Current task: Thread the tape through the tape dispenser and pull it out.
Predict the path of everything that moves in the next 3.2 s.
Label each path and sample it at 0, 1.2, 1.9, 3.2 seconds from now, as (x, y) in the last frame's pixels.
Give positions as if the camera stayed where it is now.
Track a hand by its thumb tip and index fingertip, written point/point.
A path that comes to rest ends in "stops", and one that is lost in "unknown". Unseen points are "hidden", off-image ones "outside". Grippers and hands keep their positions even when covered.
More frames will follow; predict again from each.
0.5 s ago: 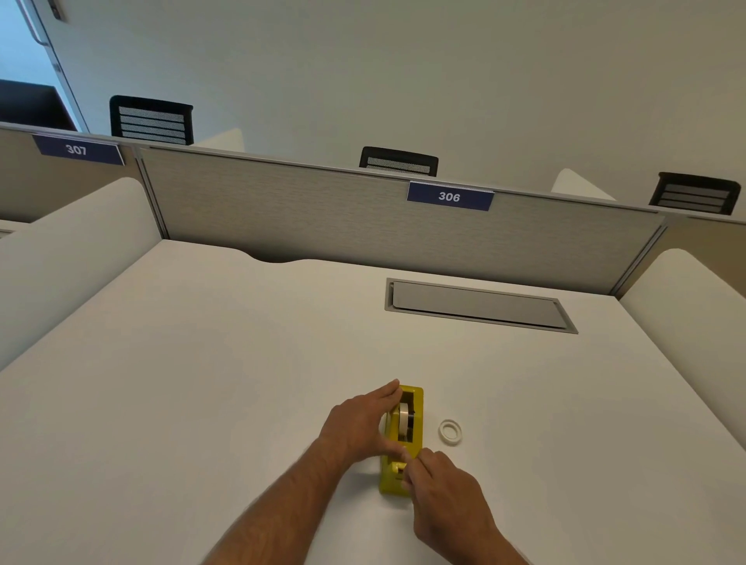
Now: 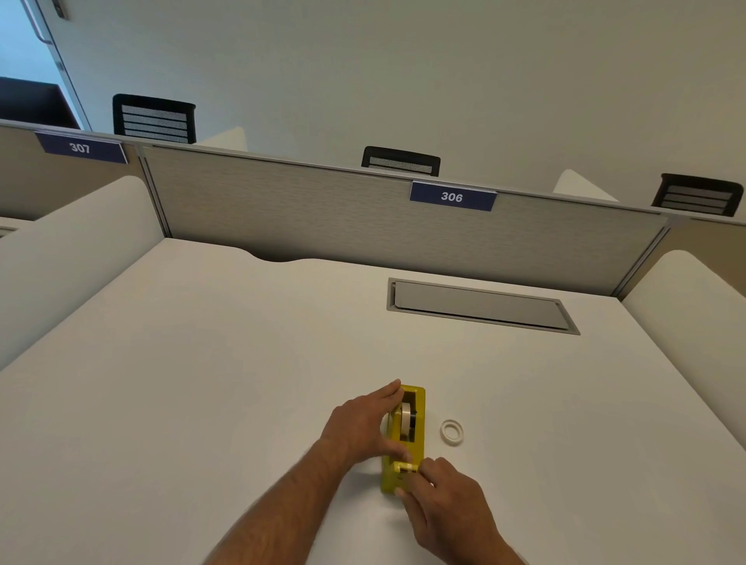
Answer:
left hand: (415, 455)/(402, 384) (413, 450)/(403, 382) (412, 454)/(403, 383) (383, 435)/(385, 390)
right hand: (400, 499)/(407, 494) (404, 465)/(403, 462) (404, 477)/(403, 472) (425, 498)/(411, 483)

